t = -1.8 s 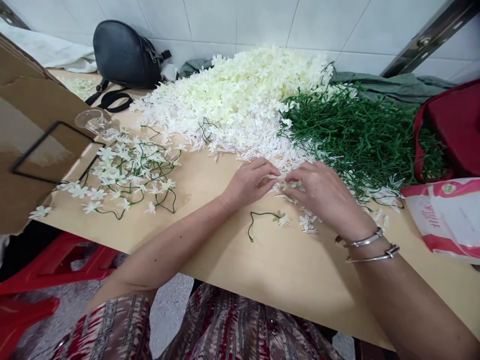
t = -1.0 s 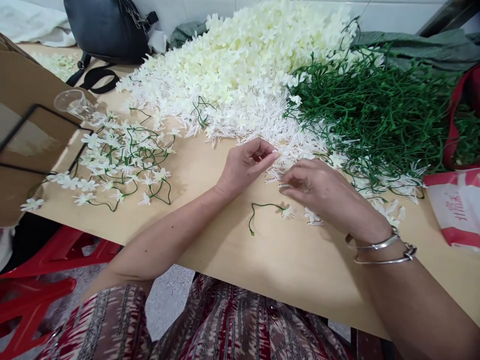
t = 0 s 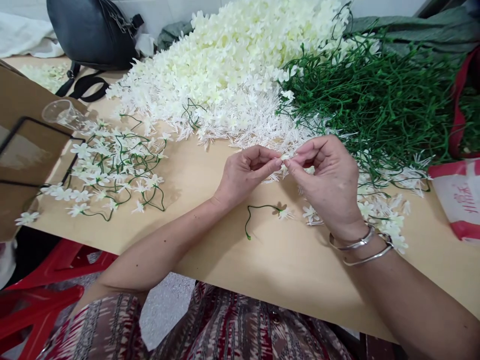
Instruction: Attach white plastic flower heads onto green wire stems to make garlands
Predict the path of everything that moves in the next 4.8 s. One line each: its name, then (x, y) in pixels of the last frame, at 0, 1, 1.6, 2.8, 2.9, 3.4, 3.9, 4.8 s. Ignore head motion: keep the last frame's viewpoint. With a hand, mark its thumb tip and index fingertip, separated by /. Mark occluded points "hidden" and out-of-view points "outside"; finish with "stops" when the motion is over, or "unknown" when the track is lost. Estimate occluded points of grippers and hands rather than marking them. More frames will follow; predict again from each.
green wire stem with white flower: (256, 207) (256, 207) (261, 205) (247, 202) (247, 203) (248, 205) (249, 204) (247, 208)
white plastic flower head: (285, 161) (292, 153) (296, 150) (272, 176) (270, 176) (266, 179) (264, 181) (263, 181)
left hand: (288, 163)/(280, 160) (288, 167)/(278, 156) (253, 235)/(251, 243) (266, 178)/(258, 181) (267, 180)/(259, 182) (269, 182)/(258, 185) (266, 180)/(259, 185) (265, 179)/(260, 187)
right hand: (285, 159)/(299, 154) (293, 152)/(302, 156) (293, 152)/(305, 151) (268, 176)/(276, 172) (267, 177)/(275, 174) (265, 178)/(269, 177) (259, 182)/(267, 181) (255, 182)/(265, 183)

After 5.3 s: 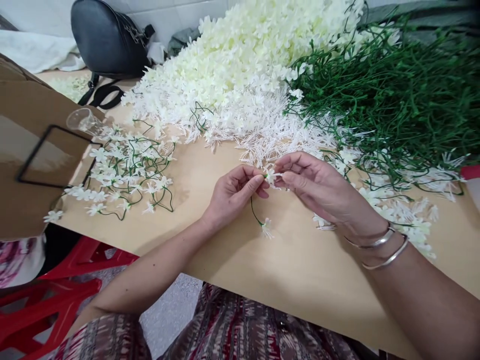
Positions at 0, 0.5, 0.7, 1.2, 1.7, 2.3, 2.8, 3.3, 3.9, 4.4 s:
left hand: (269, 176)/(262, 181) (274, 180)/(265, 186) (272, 180)/(265, 186) (274, 182)/(264, 188) (204, 145)/(225, 137) (270, 182)/(276, 172) (274, 163)/(281, 148) (244, 133)/(247, 132) (271, 150)/(274, 149) (286, 150)/(278, 152)
right hand: (279, 174)/(278, 167) (266, 181)/(274, 181) (265, 182)/(272, 181) (267, 182)/(271, 182) (302, 151)/(298, 155) (284, 169)/(281, 174) (291, 170)/(293, 174) (282, 171)/(284, 179) (295, 158)/(299, 163) (288, 166)/(294, 172)

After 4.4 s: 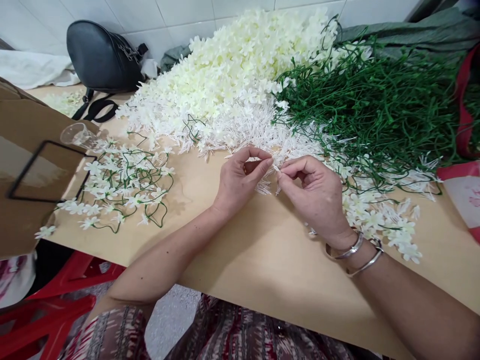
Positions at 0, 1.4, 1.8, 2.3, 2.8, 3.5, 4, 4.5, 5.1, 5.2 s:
green wire stem: hidden hidden hidden hidden (261, 170) (251, 168) (261, 179) (262, 181) (265, 186) (265, 186)
white plastic flower head: (274, 165) (277, 163) (325, 136) (310, 152) (309, 151) (308, 148) (295, 159) (292, 160) (285, 165) (285, 166)
left hand: (275, 160)/(268, 162) (283, 166)/(274, 158) (278, 162)/(274, 157) (285, 170)/(281, 167) (266, 150)/(262, 147) (255, 142)/(261, 139) (278, 161)/(277, 158) (280, 162)/(278, 163) (283, 166)/(276, 170) (283, 166)/(276, 170)
right hand: (279, 175)/(284, 181) (283, 166)/(278, 167) (322, 139)/(328, 139) (307, 154)/(307, 156) (270, 185)/(260, 187) (303, 155)/(305, 155) (291, 159)/(292, 160) (288, 160)/(291, 161) (280, 166)/(284, 167) (280, 167)/(284, 168)

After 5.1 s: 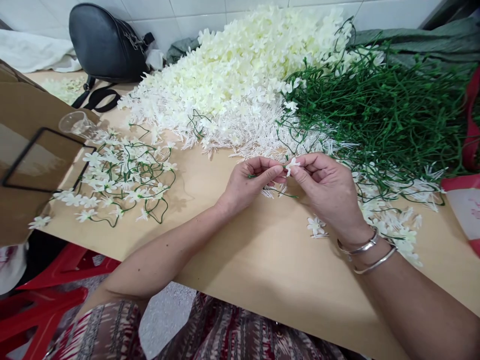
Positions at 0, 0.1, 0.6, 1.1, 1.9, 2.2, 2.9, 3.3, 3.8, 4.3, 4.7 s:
green wire stem: (270, 187) (270, 187) (271, 190) (270, 190) (269, 183) (279, 187) (243, 153) (271, 164) (253, 177) (253, 216) (264, 223)
white plastic flower head: (292, 167) (291, 167) (288, 171) (288, 169) (289, 168) hidden hidden hidden hidden (296, 197) (306, 234)
white plastic stamen piece: hidden hidden hidden hidden hidden hidden hidden (257, 204) (281, 189) (313, 154) (318, 148)
left hand: (291, 167)/(282, 171) (291, 167)/(281, 171) (289, 169)/(281, 174) (291, 170)/(282, 174) (292, 172)/(284, 167) (294, 181)/(286, 176) (256, 134)/(257, 136) (276, 152)/(272, 159) (271, 152)/(265, 153) (292, 229)/(274, 218) (287, 243)/(279, 236)
right hand: (286, 168)/(290, 169) (286, 169)/(290, 170) (285, 171)/(289, 174) (282, 170)/(288, 172) (285, 167)/(288, 164) (300, 158)/(306, 153) (290, 183)/(291, 189) (261, 202)/(264, 205) (280, 193)/(285, 195) (305, 161)/(317, 161) (311, 154)/(324, 153)

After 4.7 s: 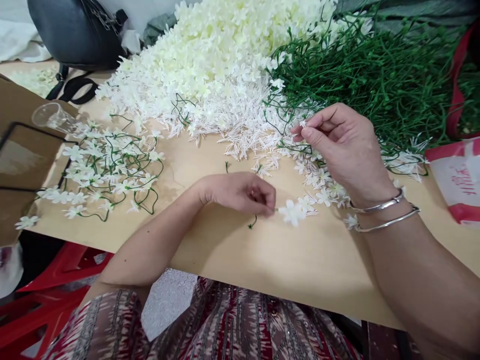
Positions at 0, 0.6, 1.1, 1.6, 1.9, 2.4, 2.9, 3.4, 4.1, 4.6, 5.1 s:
green wire stem: (257, 208) (245, 215) (255, 223) stops
white plastic flower head: (293, 212) (279, 204) (283, 213) (287, 223) stops
white plastic stamen piece: (302, 125) (303, 122) (293, 134) (293, 134) (295, 131) (277, 148) (276, 147) (273, 149) (278, 144) stops
white plastic flower head: hidden hidden hidden hidden (283, 161) (272, 147) stops
left hand: (275, 222)/(267, 217) (279, 205)/(269, 200) (308, 201)/(301, 200) (305, 204)/(304, 204) (287, 161)/(288, 161) (275, 146)/(274, 144) (273, 144)/(277, 144) (275, 146)/(273, 149) (277, 148)/(273, 148) stops
right hand: (296, 132)/(309, 130) (297, 127)/(310, 130) (291, 133)/(304, 134) (295, 132)/(302, 135) (293, 135)/(300, 136) (276, 151)/(280, 154) (276, 151)/(278, 150) (270, 156)/(275, 158) (275, 154)/(275, 133) (276, 146)/(284, 126) (276, 151)/(275, 133)

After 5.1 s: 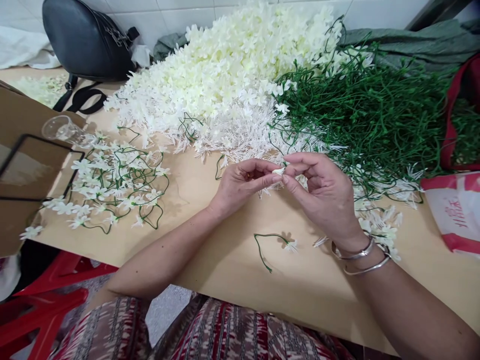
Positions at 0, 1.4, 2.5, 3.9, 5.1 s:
green wire stem: (257, 235) (257, 235) (257, 235) (257, 235) (244, 208)
white plastic flower head: (291, 245) (291, 245) (291, 245) (291, 245) (273, 201)
white plastic stamen piece: (283, 173) (283, 179) (284, 178) (291, 205) (296, 200)
white plastic flower head: (279, 172) (283, 175) (283, 175) (290, 202) (296, 196)
left hand: (286, 178)/(281, 172) (286, 180)/(280, 177) (287, 179)/(286, 175) (237, 177)/(236, 175) (259, 209)/(263, 206)
right hand: (282, 177)/(282, 160) (279, 176)/(284, 176) (284, 170)/(284, 173) (292, 202)/(293, 202) (297, 195)/(299, 195)

